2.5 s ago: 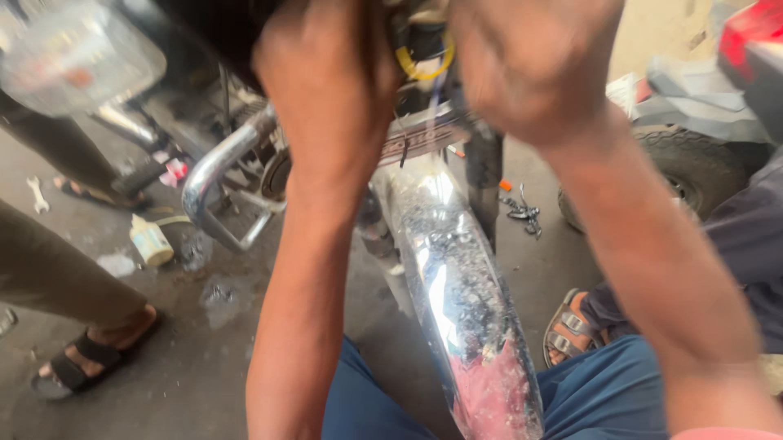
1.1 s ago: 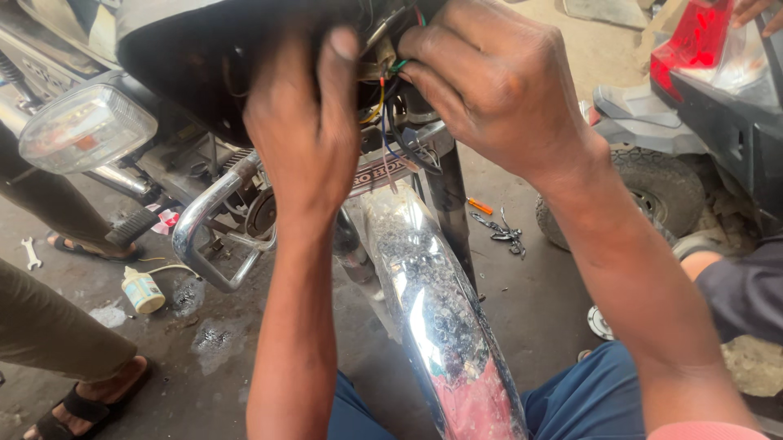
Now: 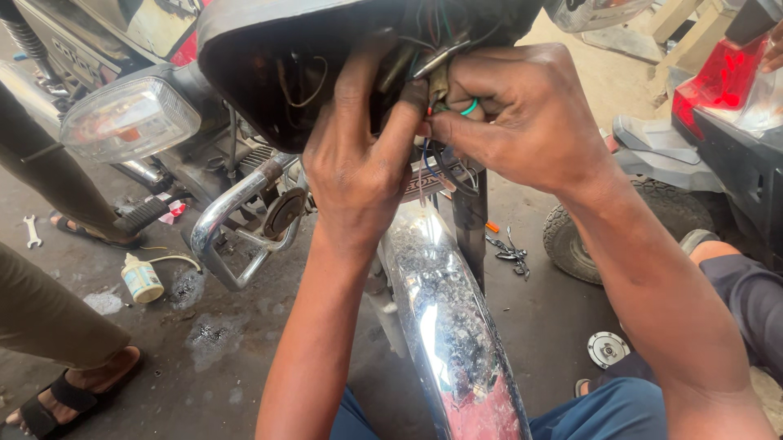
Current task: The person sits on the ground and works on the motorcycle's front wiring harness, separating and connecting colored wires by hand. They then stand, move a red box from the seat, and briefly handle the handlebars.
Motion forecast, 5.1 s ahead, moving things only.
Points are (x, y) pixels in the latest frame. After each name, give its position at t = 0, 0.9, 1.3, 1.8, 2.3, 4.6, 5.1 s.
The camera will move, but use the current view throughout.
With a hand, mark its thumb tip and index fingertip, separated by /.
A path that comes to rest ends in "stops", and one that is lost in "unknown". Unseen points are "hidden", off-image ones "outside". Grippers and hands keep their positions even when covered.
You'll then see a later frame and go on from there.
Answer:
green wire with bullet connector: (470, 108) (436, 46) (454, 11) hidden hidden hidden hidden
left hand: (405, 96)/(411, 74) (386, 26)/(376, 31) (382, 33)/(385, 33) (370, 22)/(359, 31) (400, 31)/(398, 55) unknown
right hand: (432, 122)/(466, 113) (475, 55)/(463, 21) (461, 30)/(471, 7) (479, 33)/(471, 35) (493, 27)/(484, 34) unknown

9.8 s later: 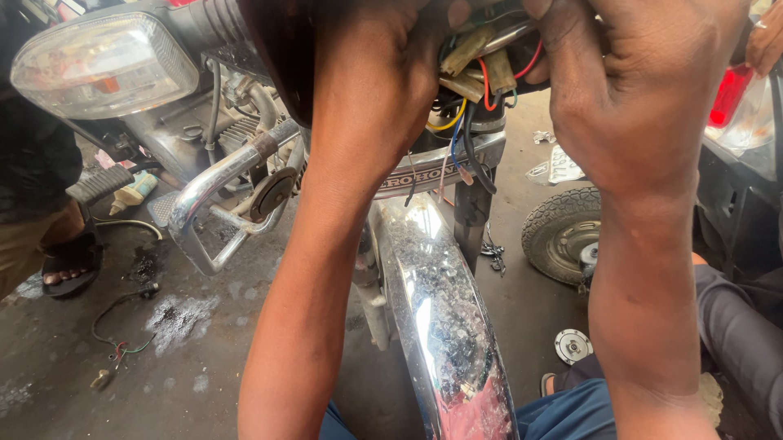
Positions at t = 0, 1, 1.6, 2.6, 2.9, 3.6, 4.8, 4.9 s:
bundle of colored wires with connectors: (477, 71) (485, 73) (476, 74) (460, 86) (454, 77) (441, 94) (452, 100) (453, 100)
green wire with bullet connector: hidden hidden hidden (489, 15) (515, 2) (452, 75) (457, 86) (453, 91)
left hand: (447, 11)/(448, 22) (436, 34)/(456, 12) (420, 25)/(419, 13) (446, 35)/(434, 29) (428, 27)/(422, 20) (394, 71)/(428, 37) (411, 92)/(455, 71) (416, 96)/(445, 83)
right hand: (564, 3)/(537, 18) outside/(557, 6) (556, 3)/outside (535, 12)/(531, 8) (560, 45)/(565, 32) (493, 79)/(493, 71) (488, 99)/(478, 86) (481, 111)/(475, 91)

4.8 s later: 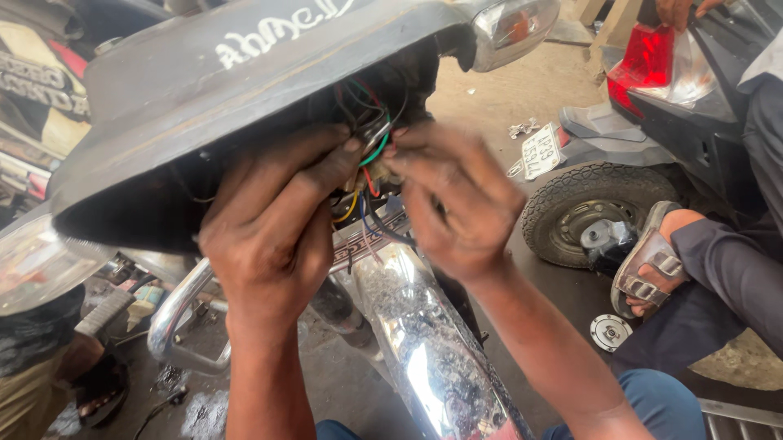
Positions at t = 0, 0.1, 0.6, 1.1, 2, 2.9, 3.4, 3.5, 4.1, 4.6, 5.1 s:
bundle of colored wires with connectors: (367, 169) (368, 168) (358, 164) (341, 156) (319, 153) (342, 175) (358, 161) (362, 158) (374, 154) (368, 148) (372, 147)
green wire with bullet connector: (374, 149) (373, 154) (376, 143) (406, 117) (440, 90) (323, 154) (345, 114) (349, 113) (354, 104) (358, 96) (356, 93)
left hand: (326, 174)/(353, 150) (331, 177)/(349, 162) (343, 166)/(336, 143) (256, 145)/(270, 136) (254, 122)/(264, 116) (293, 141)/(299, 122) (320, 129)/(321, 109) (323, 125)/(325, 107) (332, 147)/(332, 98) (311, 132)/(311, 114) (340, 116)/(339, 94)
right hand: (405, 153)/(387, 149) (403, 164)/(385, 154) (404, 172)/(397, 146) (471, 115)/(477, 109) (468, 99)/(456, 94) (341, 134)/(324, 118) (377, 94)/(366, 95) (387, 89)/(369, 89) (401, 100)/(366, 97) (396, 85)/(385, 87) (395, 82)/(379, 83)

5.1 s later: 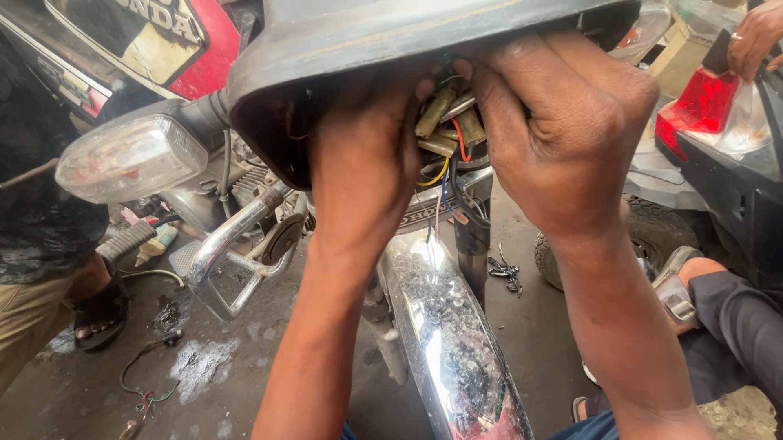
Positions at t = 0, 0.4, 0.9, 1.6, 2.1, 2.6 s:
left hand: (420, 90)/(425, 67) (416, 92)/(428, 71) (415, 89)/(426, 64) (414, 81)/(417, 64) (408, 103)/(423, 76) (413, 126)/(420, 88)
right hand: (492, 63)/(480, 61) (519, 81)/(493, 69) (518, 84)/(512, 82) (502, 89)/(486, 66) (492, 100)/(468, 50) (506, 110)/(467, 59)

